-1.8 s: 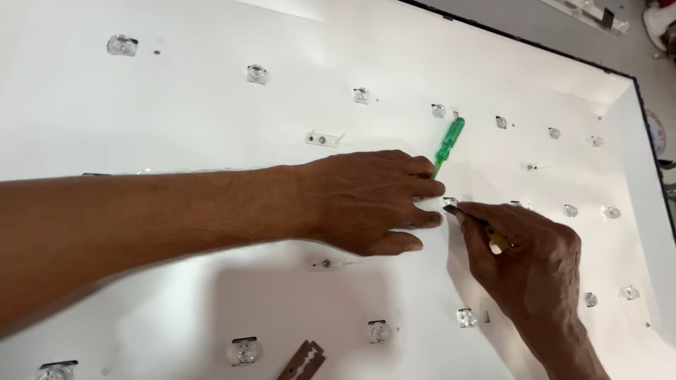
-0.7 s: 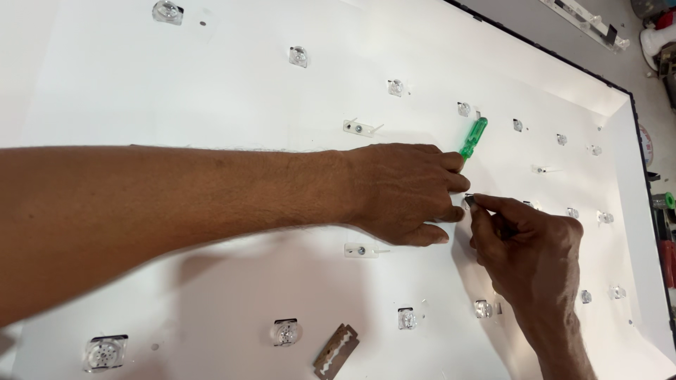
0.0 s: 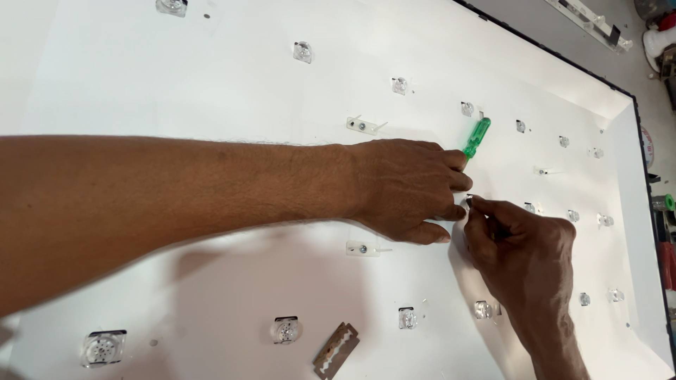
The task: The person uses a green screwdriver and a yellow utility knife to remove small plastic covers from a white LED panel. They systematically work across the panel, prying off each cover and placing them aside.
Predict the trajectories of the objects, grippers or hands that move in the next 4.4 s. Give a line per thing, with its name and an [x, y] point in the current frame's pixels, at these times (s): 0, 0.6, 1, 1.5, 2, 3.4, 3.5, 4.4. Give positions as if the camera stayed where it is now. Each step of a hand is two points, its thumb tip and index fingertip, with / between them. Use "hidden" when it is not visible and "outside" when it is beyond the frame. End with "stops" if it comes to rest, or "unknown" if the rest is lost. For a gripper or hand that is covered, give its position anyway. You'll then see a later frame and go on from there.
yellow folding utility knife: [493, 220] [495, 227] [492, 218] [490, 219] [487, 229] [482, 214] [481, 214] [504, 246]
left hand: [444, 244]/[436, 222] [446, 246]/[444, 223] [445, 244]/[443, 222] [445, 244]/[422, 220] [441, 244]/[432, 221] [438, 238]/[444, 210] [435, 238]/[442, 210] [438, 238]/[451, 213]
right hand: [476, 217]/[478, 203] [480, 216]/[485, 204] [477, 209]/[480, 200] [476, 214]/[477, 203] [476, 224]/[478, 215] [480, 225]/[488, 218] [477, 224]/[485, 221] [477, 223]/[472, 212]

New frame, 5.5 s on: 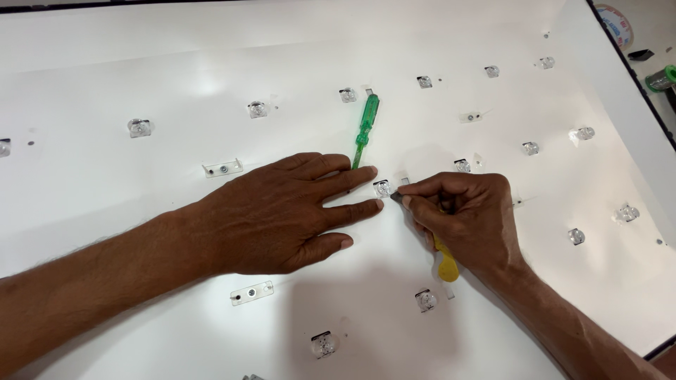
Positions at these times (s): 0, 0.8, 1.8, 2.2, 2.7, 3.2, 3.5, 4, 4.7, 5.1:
green screwdriver: [362, 137] [362, 137] [362, 137] [402, 128] [430, 208] [414, 266] [415, 264] [433, 248] [427, 256] [418, 265]
yellow folding utility knife: [438, 227] [435, 221] [444, 200] [432, 144] stops
left hand: [350, 244]/[372, 206] [351, 237]/[362, 189] [351, 234]/[355, 192] [344, 237]/[360, 185] [344, 219]/[371, 192] [347, 235]/[347, 222] [347, 237]/[361, 208] stops
right hand: [412, 200]/[401, 196] [413, 206]/[405, 191] [432, 166]/[431, 156] [410, 151]/[372, 121] [428, 217]/[425, 201] [402, 260]/[401, 249] [403, 259]/[395, 246] [421, 243]/[417, 232] [417, 249]/[415, 234] [407, 252]/[405, 232]

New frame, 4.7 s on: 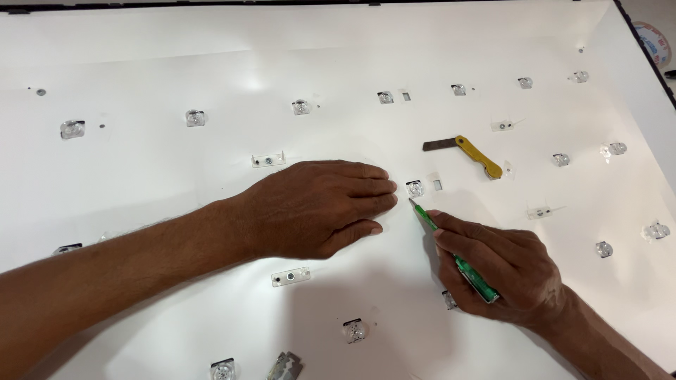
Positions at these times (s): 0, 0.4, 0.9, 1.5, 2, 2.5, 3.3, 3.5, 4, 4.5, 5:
green screwdriver: [456, 255] [447, 264] [445, 244] [439, 254] stops
yellow folding utility knife: [467, 146] [467, 146] [467, 146] [454, 147] [429, 201] [430, 203] [425, 200] [423, 200] [418, 202] [426, 212] [425, 209]
right hand: [445, 249]/[445, 233] [435, 251]/[435, 231] [448, 254]/[434, 236] [450, 153]/[456, 145] [449, 203]/[441, 197] [435, 216]/[434, 205] [430, 211]/[435, 205] [431, 214]/[434, 205] [434, 212]/[428, 204] [423, 215]/[424, 202] [424, 208]/[425, 196]

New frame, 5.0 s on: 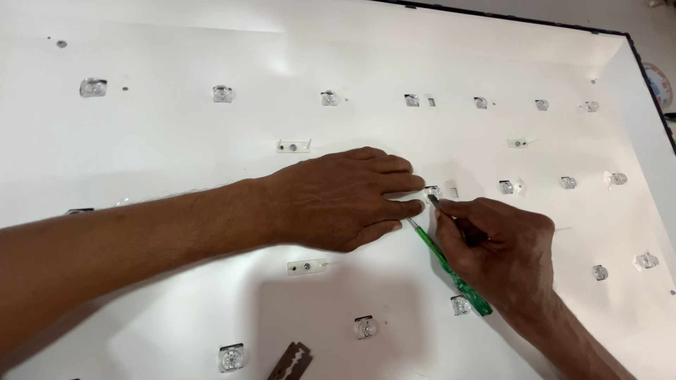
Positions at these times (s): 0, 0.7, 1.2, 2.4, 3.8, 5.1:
yellow folding utility knife: [452, 218] [446, 207] [445, 205] [459, 211] [432, 207] [433, 203]
right hand: [443, 218]/[445, 207] [435, 207]/[440, 199] [437, 207]/[441, 197] [441, 206]/[443, 203] [450, 227]/[443, 213] [450, 219]/[444, 205]

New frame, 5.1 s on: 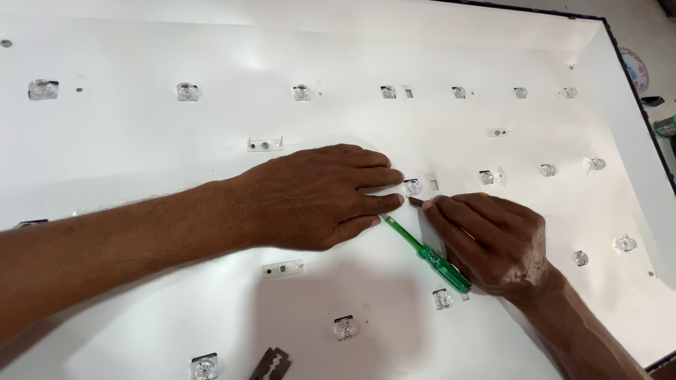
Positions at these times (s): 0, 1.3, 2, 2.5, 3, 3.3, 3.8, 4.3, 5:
yellow folding utility knife: [419, 203] [417, 203] [417, 203] [413, 203] [407, 202] [409, 201] [405, 196] stops
right hand: [436, 219]/[431, 204] [428, 220]/[426, 206] [438, 217]/[429, 205] [426, 219]/[425, 206] [419, 219]/[421, 208] [420, 216]/[423, 208] [413, 228]/[418, 209] [407, 230]/[408, 202] [406, 221]/[412, 213]

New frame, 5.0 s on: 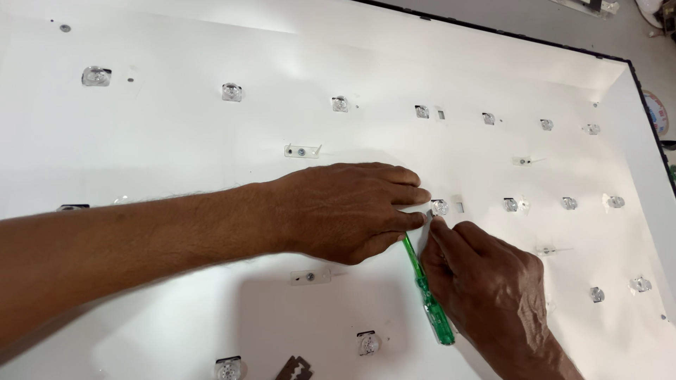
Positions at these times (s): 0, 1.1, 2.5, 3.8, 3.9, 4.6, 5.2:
yellow folding utility knife: [431, 215] [436, 191] [442, 171] [446, 177] [444, 179] [486, 180] [495, 145]
left hand: [408, 239]/[411, 225] [400, 244]/[411, 227] [425, 211]/[414, 212] outside outside outside [402, 171]/[415, 135]
right hand: [429, 241]/[436, 234] [471, 180]/[449, 183] [457, 171]/[443, 169] [459, 175]/[443, 176] [456, 176]/[441, 176] [478, 180]/[470, 171] [473, 139]/[467, 131]

